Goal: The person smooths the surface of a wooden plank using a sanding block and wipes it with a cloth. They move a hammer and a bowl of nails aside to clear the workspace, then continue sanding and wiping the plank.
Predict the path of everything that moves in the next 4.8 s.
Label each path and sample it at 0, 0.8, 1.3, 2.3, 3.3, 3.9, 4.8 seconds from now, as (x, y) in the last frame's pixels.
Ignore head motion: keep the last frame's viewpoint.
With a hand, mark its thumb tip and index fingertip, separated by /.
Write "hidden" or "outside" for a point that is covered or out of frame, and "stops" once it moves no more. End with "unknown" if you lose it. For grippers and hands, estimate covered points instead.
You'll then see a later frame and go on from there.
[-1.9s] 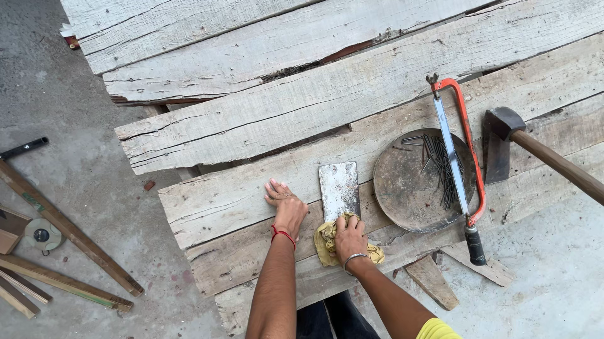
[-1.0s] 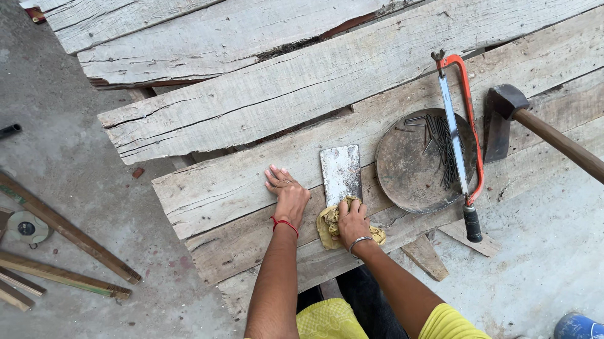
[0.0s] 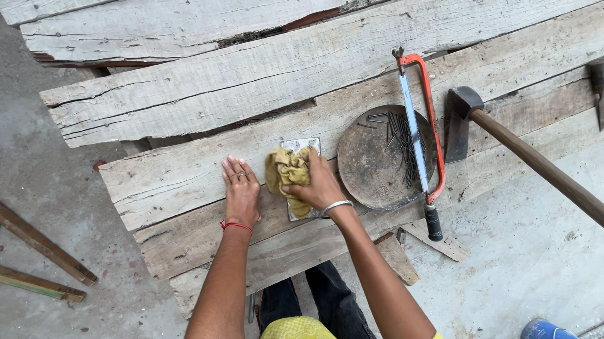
crumpled yellow cloth: (289, 173) (261, 136) stops
orange-framed hacksaw: (422, 137) (422, 137) (417, 136) (416, 134) (467, 248) (543, 119) (528, 115)
left hand: (247, 201)/(240, 163) (249, 202)/(244, 162) (248, 198)/(244, 159) (254, 200)/(247, 158) (264, 211)/(247, 155) (262, 212)/(245, 155) (256, 210)/(242, 155)
right hand: (281, 193)/(306, 151) (443, 167)/(450, 158) (422, 219)/(434, 205) (425, 213)/(430, 212) (437, 310)/(442, 316) (483, 160)/(490, 173) (464, 163)/(485, 166)

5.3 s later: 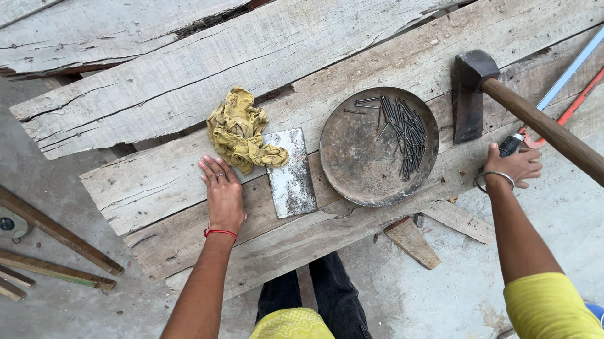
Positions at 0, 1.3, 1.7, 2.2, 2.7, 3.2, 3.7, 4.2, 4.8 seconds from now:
round metal bowl of nails: (378, 146) (381, 150) (408, 189) (502, 211) (562, 162) outside (595, 61) (597, 64) (598, 58)
left hand: (229, 201)/(216, 157) (237, 212)/(216, 159) (277, 201)/(240, 151) (331, 191)/(338, 141) (326, 179)/(327, 149) (330, 163)/(335, 138) (328, 166)/(334, 142) (327, 161)/(334, 142) (323, 161)/(332, 147)
right hand: (494, 148)/(528, 153) (387, 199)/(390, 196) (407, 236)/(413, 233) (468, 259)/(471, 250) (518, 218)/(521, 213) (548, 135)/(547, 131) (547, 118)/(538, 117) (556, 122)/(550, 127) (557, 110)/(552, 120)

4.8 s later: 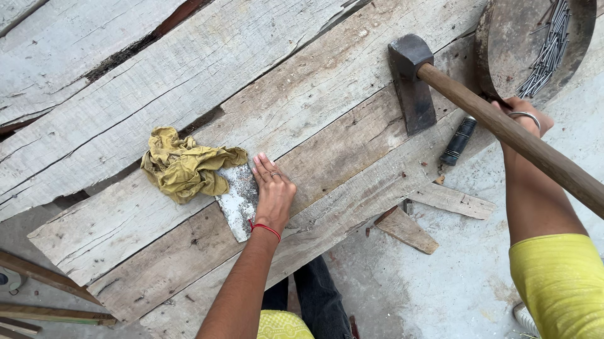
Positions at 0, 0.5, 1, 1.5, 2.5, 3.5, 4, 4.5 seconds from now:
crumpled yellow cloth: (185, 165) (185, 165) (185, 165) (167, 206) (173, 209) (172, 209) (171, 210) (167, 212)
white rectangular sanding block: (240, 198) (240, 198) (240, 198) (242, 189) (239, 198) (284, 119) stops
round metal bowl of nails: (536, 40) (526, 39) (513, 67) stops
left hand: (267, 189)/(275, 171) (269, 183)/(272, 166) (262, 179)/(264, 173) (182, 238)/(165, 211) (166, 227)/(172, 199) (162, 227)/(174, 199) (163, 225)/(172, 198) (164, 230)/(168, 200)
right hand: (514, 93)/(510, 105) (517, 98)/(512, 115) (333, 217)/(343, 216) (214, 237)/(244, 208) (217, 231)/(237, 204) (256, 146)/(273, 124) stops

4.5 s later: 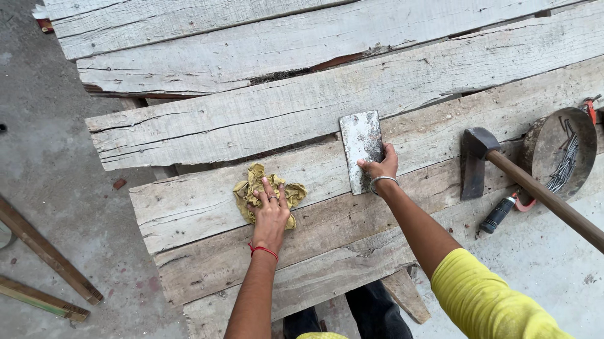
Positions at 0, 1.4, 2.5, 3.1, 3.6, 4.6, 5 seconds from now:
white rectangular sanding block: (363, 153) (359, 159) (443, 116) (419, 122) (404, 121) (394, 119) (397, 114)
left hand: (269, 209)/(282, 183) (334, 146)/(320, 124) (333, 147)/(320, 125) (331, 143)/(318, 120) (331, 143)/(315, 121) (327, 144)/(310, 123) (325, 144)/(308, 124)
right hand: (358, 160)/(373, 147) (375, 156)/(384, 152) (438, 105)/(473, 79) (415, 105)/(453, 80) (403, 105)/(433, 83) (387, 103)/(417, 78) (384, 102)/(407, 72)

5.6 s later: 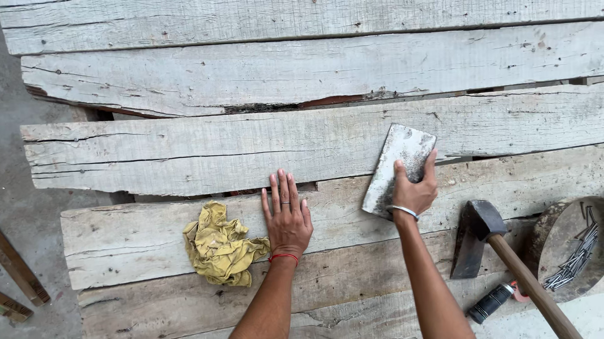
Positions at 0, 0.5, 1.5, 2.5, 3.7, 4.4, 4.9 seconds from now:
white rectangular sanding block: (399, 171) (346, 173) (366, 159) (352, 155) (317, 166) (326, 171) (340, 197)
left hand: (304, 200)/(288, 173) (304, 199)/(289, 173) (304, 199)/(289, 172) (304, 199)/(284, 175) (302, 202)/(285, 175) (212, 221)/(202, 209) (220, 229)/(217, 222)
right hand: (395, 163)/(434, 148) (340, 162)/(375, 138) (359, 144)/(396, 129) (348, 150)/(375, 119) (311, 157)/(339, 128) (320, 168)/(346, 136) (335, 191)/(368, 172)

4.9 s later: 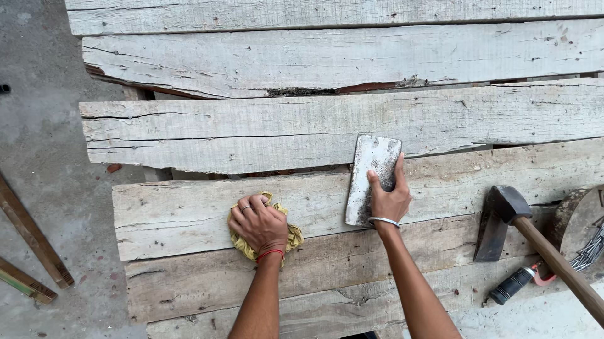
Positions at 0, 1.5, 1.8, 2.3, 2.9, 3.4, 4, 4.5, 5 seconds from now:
white rectangular sanding block: (373, 181) (382, 202) (378, 205) (427, 193) (389, 196) (408, 193) (394, 189) (408, 187) (383, 184)
right hand: (369, 174)/(400, 158) (355, 210)/(408, 175) (370, 205)/(411, 183) (427, 193)/(457, 166) (395, 202)/(415, 175) (408, 195)/(439, 173) (396, 188)/(425, 172) (409, 187)/(443, 167) (388, 186)/(409, 163)

